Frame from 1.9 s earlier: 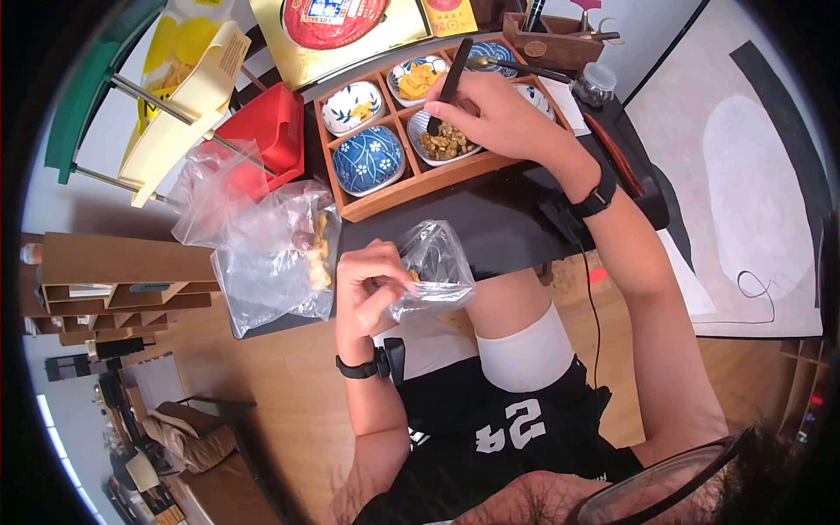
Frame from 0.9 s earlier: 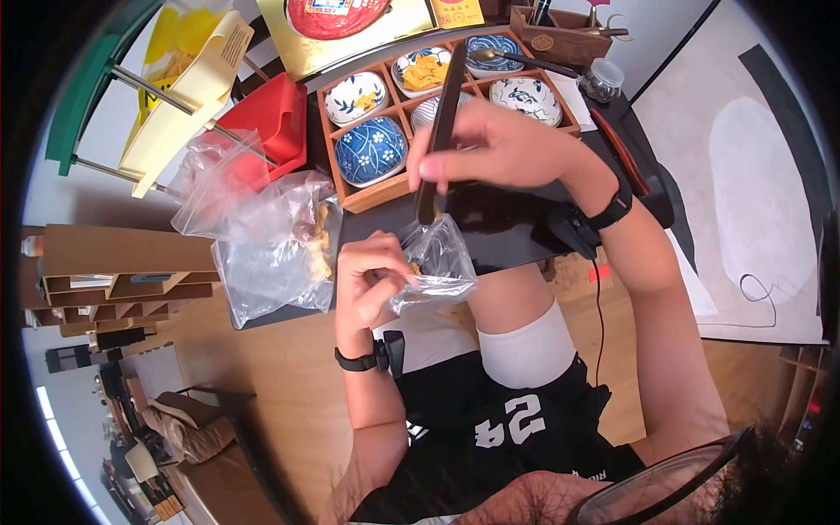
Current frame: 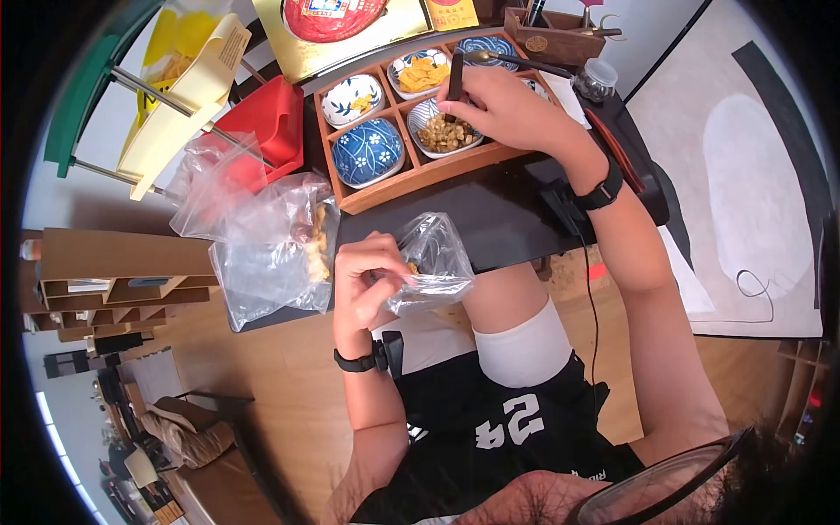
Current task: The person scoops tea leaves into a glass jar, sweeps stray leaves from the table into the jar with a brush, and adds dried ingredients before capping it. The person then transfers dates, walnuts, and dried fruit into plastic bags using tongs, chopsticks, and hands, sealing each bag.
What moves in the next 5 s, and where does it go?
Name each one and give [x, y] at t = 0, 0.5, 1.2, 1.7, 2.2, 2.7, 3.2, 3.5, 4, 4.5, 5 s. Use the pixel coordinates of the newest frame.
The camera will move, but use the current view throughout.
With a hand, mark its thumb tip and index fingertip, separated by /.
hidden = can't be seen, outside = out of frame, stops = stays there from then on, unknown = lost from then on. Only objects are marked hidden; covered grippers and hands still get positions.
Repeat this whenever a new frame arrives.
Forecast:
dark wooden tongs: [455, 83] [456, 79] [456, 70] [456, 71] [445, 80] [459, 69] [440, 125] [457, 78] [447, 90] [454, 96] [463, 73]
right hand: [442, 103]/[448, 96] [434, 102]/[434, 95] [434, 97]/[449, 99] [434, 92]/[445, 98] [428, 105]/[427, 98] [437, 90]/[437, 91] [426, 159]/[422, 175] [438, 99]/[437, 89] [432, 112]/[435, 104] [433, 123]/[423, 138] [442, 95]/[434, 88]

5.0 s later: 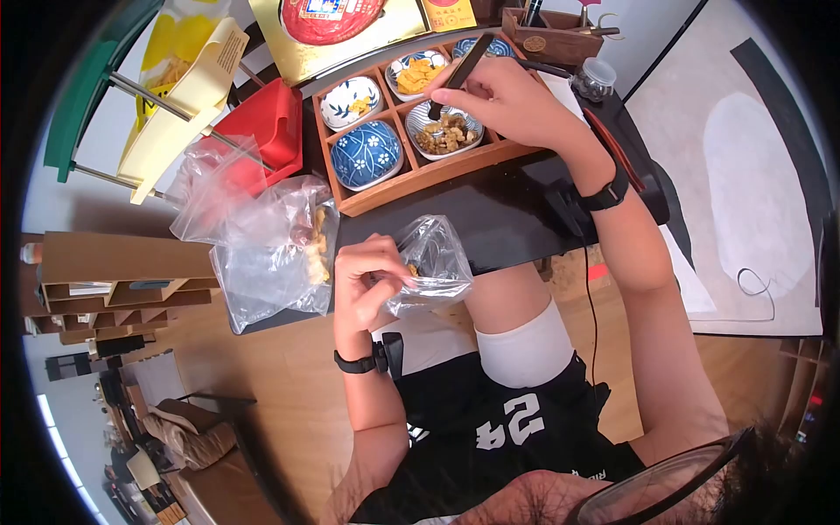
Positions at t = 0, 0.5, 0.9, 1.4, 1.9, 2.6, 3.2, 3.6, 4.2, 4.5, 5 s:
dark wooden tongs: [461, 75] [450, 95] [456, 80] [443, 153] [446, 97] [449, 86] [453, 92] [454, 91] [447, 90] [451, 82] [446, 92]
right hand: [440, 97]/[432, 89] [435, 116]/[427, 108] [438, 102]/[432, 95] [431, 194]/[418, 202] [429, 119]/[421, 111] [428, 106]/[427, 97] [430, 122]/[422, 134] [426, 135]/[411, 138] [425, 113]/[421, 103] [428, 104]/[443, 104] [424, 111]/[434, 105]

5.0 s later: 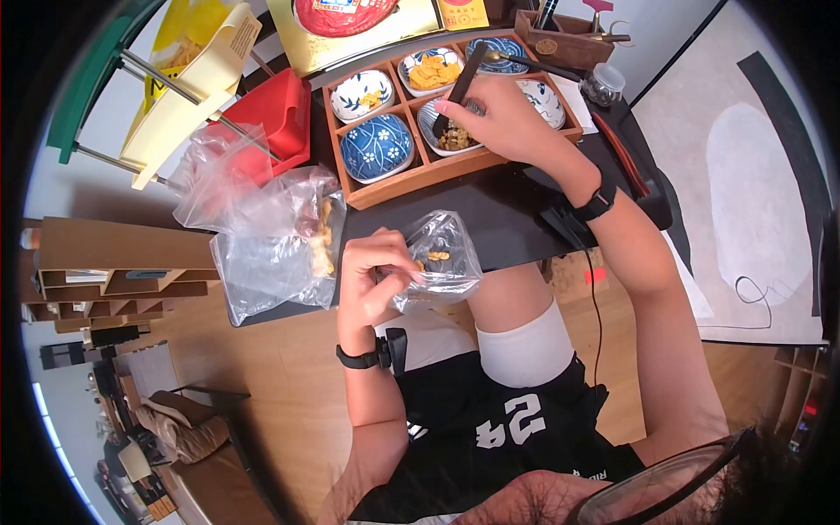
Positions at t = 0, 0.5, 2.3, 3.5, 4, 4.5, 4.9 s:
dark wooden tongs: [459, 89] [469, 108] [462, 83] [456, 144] [477, 66] [474, 74] [481, 66]
right hand: [438, 107]/[447, 102] [445, 131]/[436, 142] [440, 104]/[443, 96] [442, 186]/[431, 197] [458, 84]/[478, 89] [457, 93]/[483, 101] [465, 89]/[471, 94]

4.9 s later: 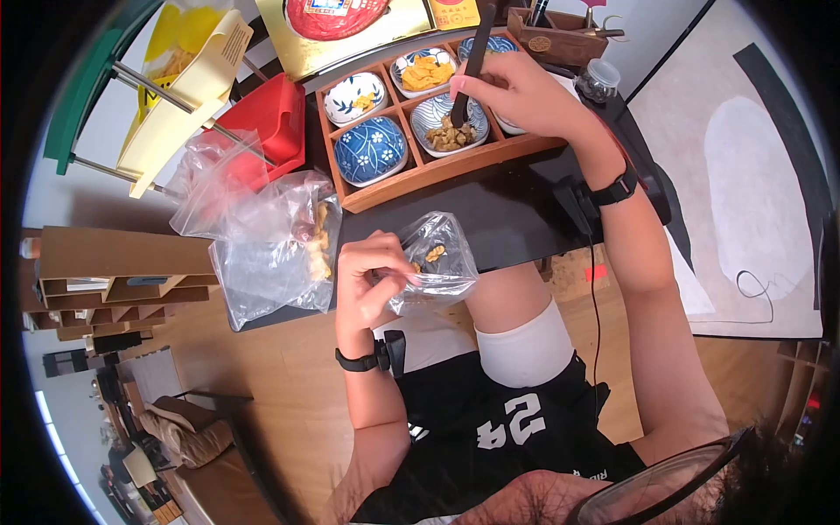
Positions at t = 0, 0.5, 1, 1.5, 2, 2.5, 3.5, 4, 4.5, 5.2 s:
dark wooden tongs: [472, 66] [466, 78] [438, 138] [465, 71] [461, 80] [474, 70] [465, 73] [464, 72] [457, 85] [477, 66]
walnut piece: hidden [442, 149] [432, 250] [452, 265] stops
right hand: [456, 89]/[463, 94] [450, 80]/[445, 111] [425, 167]/[420, 188] [444, 91]/[465, 96] [447, 97]/[465, 93] [458, 91]/[462, 94] [446, 91]/[452, 82] [443, 92]/[465, 92] [439, 106]/[448, 100] [456, 82]/[455, 87]

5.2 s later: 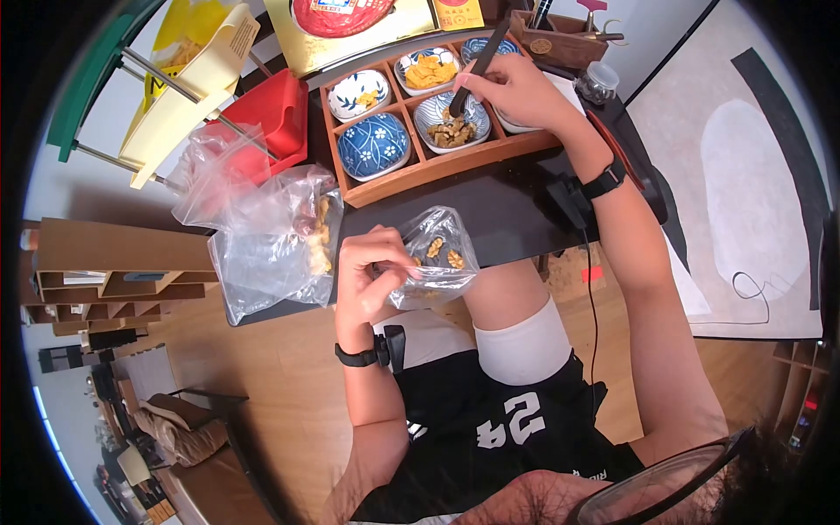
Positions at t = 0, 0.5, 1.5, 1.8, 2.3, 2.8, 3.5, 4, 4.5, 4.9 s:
dark wooden tongs: [480, 66] [488, 56] [462, 85] [474, 73] [456, 151] [484, 73] [474, 71] [474, 73] [484, 64] [476, 83]
walnut piece: hidden hidden hidden hidden hidden hidden hidden hidden [452, 127] [443, 170]
right hand: [460, 81]/[458, 86] [481, 46]/[461, 71] [440, 105]/[443, 97] [455, 96]/[454, 94] [446, 190]/[440, 203] [467, 95]/[460, 95] [458, 93]/[461, 94] [459, 96]/[457, 97] [467, 83]/[461, 90] [456, 102]/[449, 118]

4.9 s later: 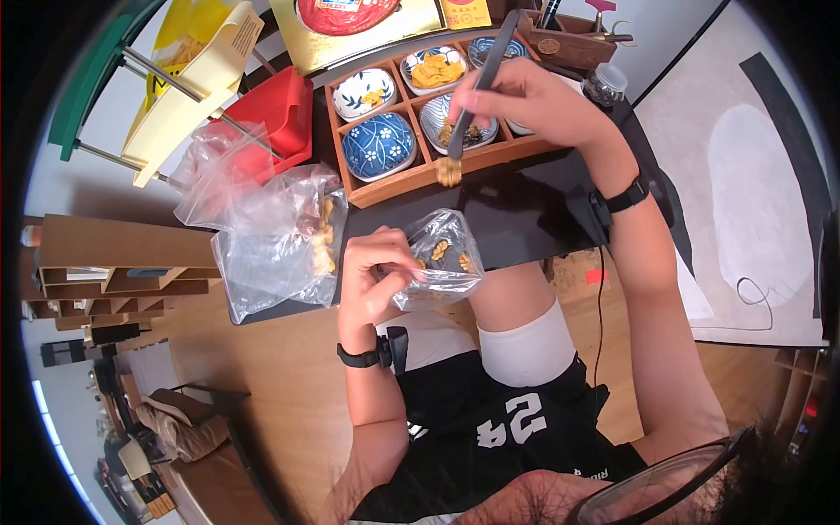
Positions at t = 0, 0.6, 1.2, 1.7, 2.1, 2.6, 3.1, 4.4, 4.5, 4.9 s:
dark wooden tongs: [483, 84] [487, 66] [481, 70] [466, 135] [477, 77] [456, 87] [473, 80] [480, 75] [484, 71] [481, 81]
walnut piece: [449, 172] [458, 257] stops
right hand: [462, 104]/[456, 119] [467, 83]/[468, 75] [464, 90]/[464, 88] [449, 175]/[437, 185] [456, 95]/[457, 94] [438, 111]/[454, 104] [452, 98]/[457, 110] [463, 96]/[477, 96] [467, 94]/[479, 93] [462, 100]/[461, 112]

